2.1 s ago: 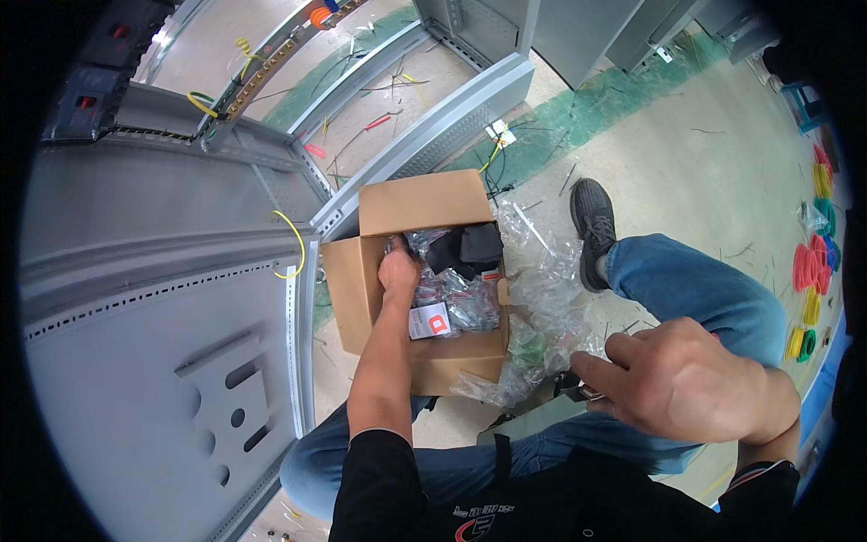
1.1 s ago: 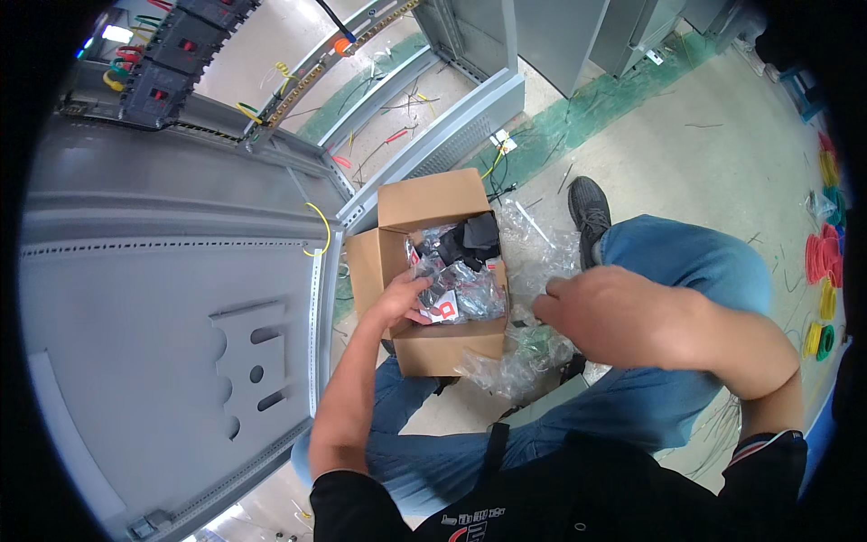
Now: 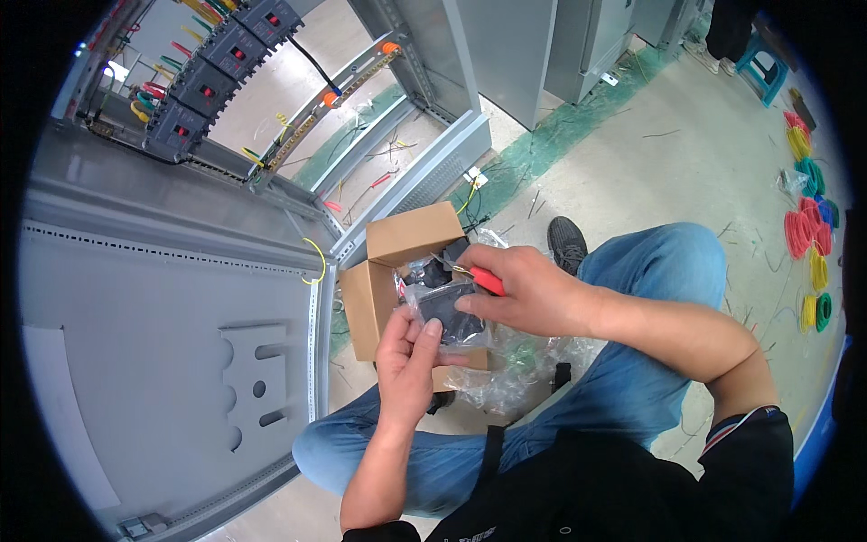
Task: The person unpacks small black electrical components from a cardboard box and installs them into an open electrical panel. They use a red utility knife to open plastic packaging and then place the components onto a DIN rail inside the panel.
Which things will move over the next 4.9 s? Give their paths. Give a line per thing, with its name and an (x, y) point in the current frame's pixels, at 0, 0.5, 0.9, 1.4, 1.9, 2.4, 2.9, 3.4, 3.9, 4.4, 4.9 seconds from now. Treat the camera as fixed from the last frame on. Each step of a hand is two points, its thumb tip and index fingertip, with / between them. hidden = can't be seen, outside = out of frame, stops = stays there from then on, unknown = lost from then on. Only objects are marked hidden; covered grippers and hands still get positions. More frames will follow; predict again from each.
red utility knife: (484, 278) (469, 302) (460, 295) (454, 291) (475, 276) (499, 260) (490, 294) (499, 302) (506, 283) (522, 276) (542, 304)
black plastic plates: (448, 313) (443, 301) (434, 291) (437, 297) (376, 293) (452, 320) (449, 317) (467, 339) (473, 335) (494, 339) (436, 310)
clear plastic bag: (448, 316) (442, 304) (432, 295) (435, 300) (377, 296) (448, 320) (450, 309) (463, 313) (489, 304) hidden hidden
left hand: (433, 321)/(438, 305) (436, 321)/(435, 307) (432, 318)/(427, 290) (432, 308)/(433, 298) (372, 306)/(370, 295) (440, 332)/(439, 300) (439, 323)/(437, 298) (483, 342)/(474, 332) (485, 342)/(476, 327) (487, 343)/(477, 317) (435, 304)/(433, 310)
right hand: (469, 303)/(466, 269) (486, 317)/(482, 296) (485, 314)/(480, 291) (485, 314)/(478, 289) (515, 300)/(506, 282) (470, 293)/(478, 285) (467, 310)/(475, 294) (495, 317)/(498, 302) (504, 299)/(503, 280) (526, 285)/(531, 275) (553, 317)/(558, 298)

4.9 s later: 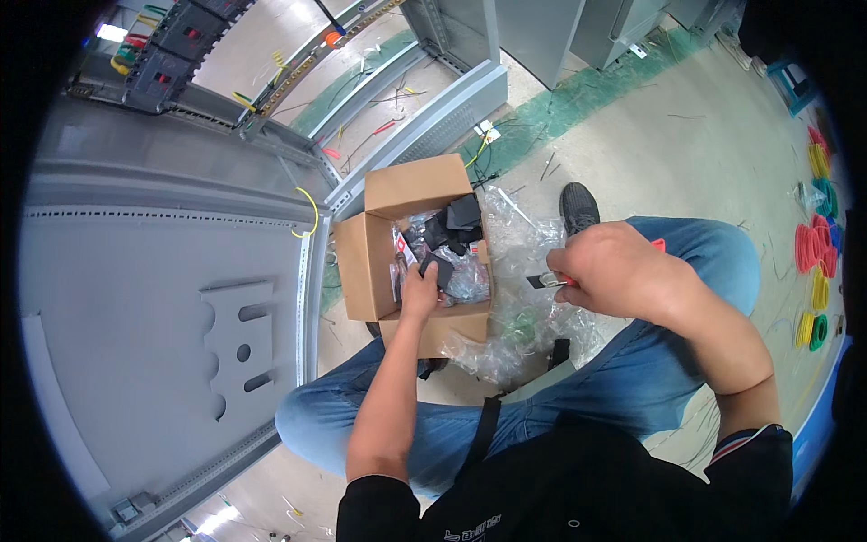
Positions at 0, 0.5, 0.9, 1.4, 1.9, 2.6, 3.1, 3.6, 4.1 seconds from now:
red utility knife: (558, 280) (544, 294) (537, 305) (534, 294) (533, 289) (519, 254) (508, 234) (475, 255) (445, 260)
black plastic plates: (436, 270) (477, 272) stops
black plastic plates: hidden hidden hidden hidden (411, 240) (404, 263) (455, 298) (448, 282) (428, 265)
clear plastic bag: hidden hidden hidden hidden (408, 234) (402, 261) (453, 303) (442, 281) (418, 258)
left hand: (436, 263)/(432, 269) (463, 288)/(457, 279) (438, 290)/(428, 287) (419, 238)/(411, 229) (412, 243)/(404, 237) (401, 276)/(401, 267) (429, 301)/(426, 278) (443, 300)/(445, 271) (423, 284)/(425, 272)
right hand: (569, 296)/(577, 276) (566, 303)/(567, 285) (555, 301)/(551, 288) (559, 307)/(546, 292) (552, 317)/(538, 301) (525, 274)/(519, 248) (483, 277)/(484, 217) (461, 283)/(484, 254) (473, 289)/(482, 273)

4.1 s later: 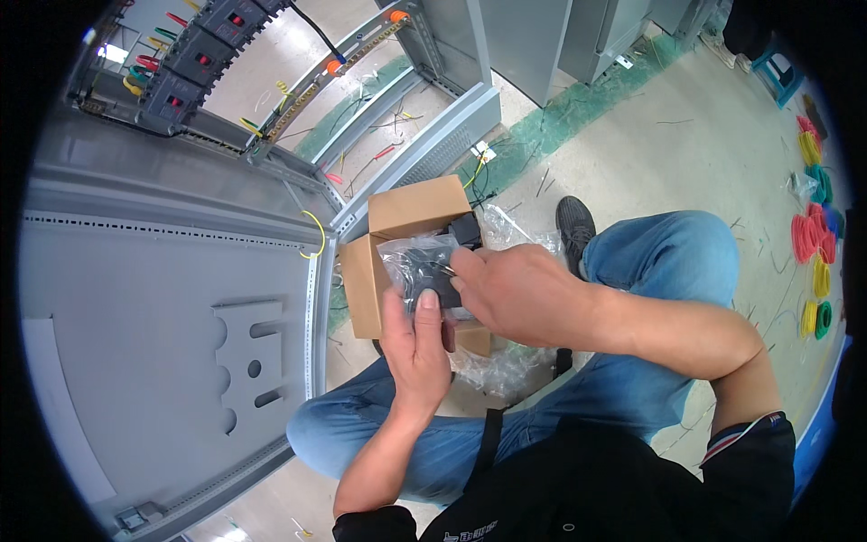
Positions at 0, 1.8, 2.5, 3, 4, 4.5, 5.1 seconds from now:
red utility knife: (447, 271) (507, 253) (561, 275) (554, 290) (536, 303) (541, 295) (496, 275)
black plastic plates: (431, 278) (479, 316) (444, 310) (477, 279) (477, 279) (477, 279) hidden
clear plastic bag: (421, 271) (481, 275) hidden hidden hidden hidden hidden
black plastic plates: hidden hidden hidden hidden hidden (416, 269) (446, 303)
clear plastic bag: hidden hidden hidden hidden hidden (415, 262) (439, 301)
left hand: (427, 294)/(429, 284) (496, 328)/(501, 307) (446, 322)/(436, 316) (446, 302)/(445, 290) (432, 296)/(433, 290) (403, 277)/(401, 281) (398, 306)/(405, 274)
right hand: (474, 297)/(482, 282) (495, 261)/(508, 250) (566, 298)/(561, 268) (576, 304)/(563, 274) (565, 313)/(540, 274) (564, 308)/(542, 276) (490, 315)/(470, 252)

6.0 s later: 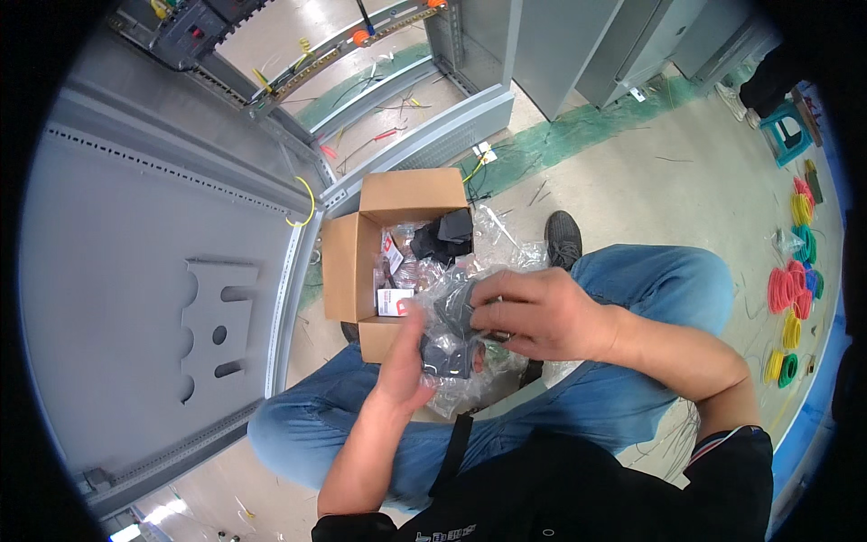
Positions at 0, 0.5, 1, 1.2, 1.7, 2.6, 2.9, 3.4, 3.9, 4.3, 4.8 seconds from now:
red utility knife: (496, 335) (522, 263) (468, 299) (487, 303) (520, 262) (527, 281) (514, 292) (505, 303) (555, 268) (550, 277) (536, 271)
black plastic plates: (457, 308) (434, 295) (441, 299) (425, 301) (477, 331) (480, 355) (484, 334) (463, 334) (436, 272) (440, 294) (456, 279)
clear plastic bag: (452, 301) (427, 288) (434, 290) (414, 297) (471, 315) (474, 322) (462, 294) (461, 291) hidden hidden hidden
black plastic plates: (446, 358) (427, 347) (445, 353) (425, 355) (461, 374) (450, 364) (448, 347) (448, 337) (420, 325) (422, 309) (440, 272)
clear plastic bag: (446, 358) (430, 351) (444, 357) (427, 359) (461, 378) (450, 369) (447, 349) (448, 337) (419, 321) (422, 313) (441, 274)
left hand: (416, 301)/(461, 301) (426, 305)/(430, 296) (443, 314)/(441, 298) (416, 312)/(415, 297) (477, 348)/(476, 315) (464, 364)/(469, 318) (472, 327)/(466, 310) (483, 339)/(482, 331) (435, 290)/(435, 289) (435, 298)/(428, 299) (427, 244)/(443, 242)
right hand: (502, 332)/(483, 321) (520, 286)/(509, 252) (498, 319)/(493, 294) (514, 319)/(512, 301) (484, 290)/(491, 288) (493, 311)/(499, 317) (484, 303)/(496, 294) (489, 317)/(496, 297) (556, 277)/(563, 266) (558, 296)/(563, 277) (535, 288)/(535, 260)

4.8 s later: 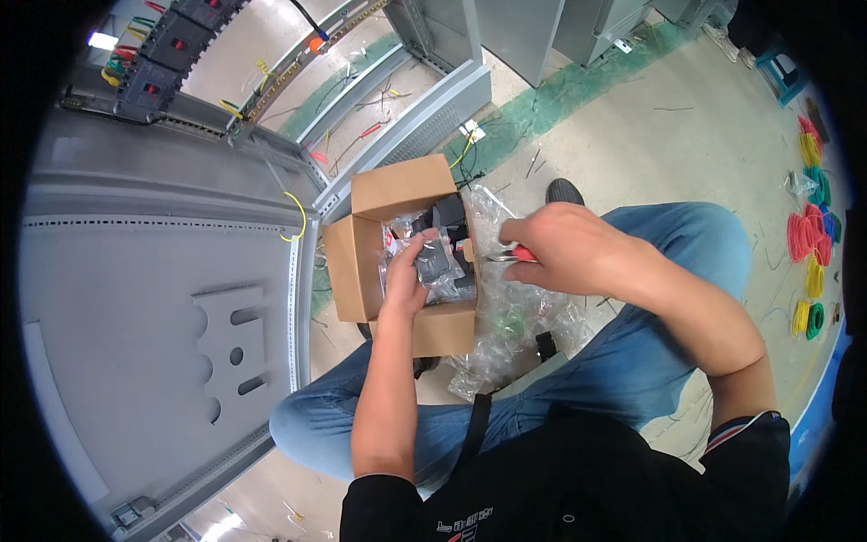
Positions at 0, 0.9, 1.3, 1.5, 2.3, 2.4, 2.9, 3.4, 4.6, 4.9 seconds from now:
red utility knife: (519, 255) (466, 264) (444, 279) (449, 274) (474, 252) (471, 256) (488, 264) (540, 235) (531, 285) (523, 278)
black plastic plates: (436, 263) (413, 280) (404, 280) (379, 285) (439, 288) (443, 291) (457, 312) (445, 290) (456, 256) (456, 256)
clear plastic bag: (438, 264) (415, 275) (407, 275) (384, 277) (427, 279) (432, 280) (459, 288) (525, 262) hidden hidden
left hand: (418, 237)/(435, 232) (389, 278)/(409, 286) (377, 283)/(400, 287) (345, 282)/(371, 288) (426, 289)/(422, 266) (427, 289)/(425, 270) (473, 308)/(486, 297) (456, 290)/(470, 285) (410, 309)/(399, 301) (430, 303)/(424, 291)
right hand: (519, 274)/(517, 243) (472, 278)/(468, 258) (458, 294)/(469, 276) (495, 284)/(502, 266) (447, 274)/(455, 271) (453, 277)/(459, 272) (471, 272)/(480, 260) (548, 245)/(550, 232) (579, 307)/(542, 281) (569, 297)/(555, 280)

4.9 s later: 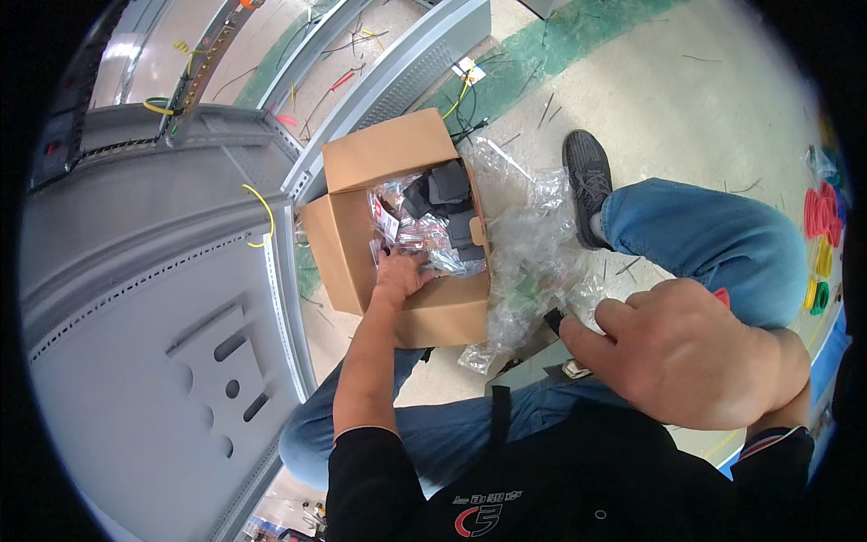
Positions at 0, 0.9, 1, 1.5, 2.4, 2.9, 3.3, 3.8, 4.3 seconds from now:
red utility knife: (566, 328) (569, 324) (568, 325) (566, 327) (564, 324) (561, 329) (573, 353) (554, 337) (530, 325)
bagged black plastic plates: hidden hidden hidden hidden hidden (387, 234) (369, 229) (347, 241) (354, 262)
left hand: (433, 274)/(425, 257) (394, 259)/(395, 228) (396, 258)/(396, 234) (399, 273)/(395, 250) (401, 251)/(396, 242) (402, 245)/(393, 231) (376, 241)/(364, 241) (347, 251)/(332, 246) (347, 269)/(336, 273)
right hand: (622, 362)/(607, 337) (606, 371)/(574, 337) (606, 368)/(572, 334) (607, 369)/(572, 331) (599, 374)/(567, 338) (596, 378)/(564, 342) (606, 383)/(567, 355) (591, 349)/(573, 323) (565, 339)/(551, 314)

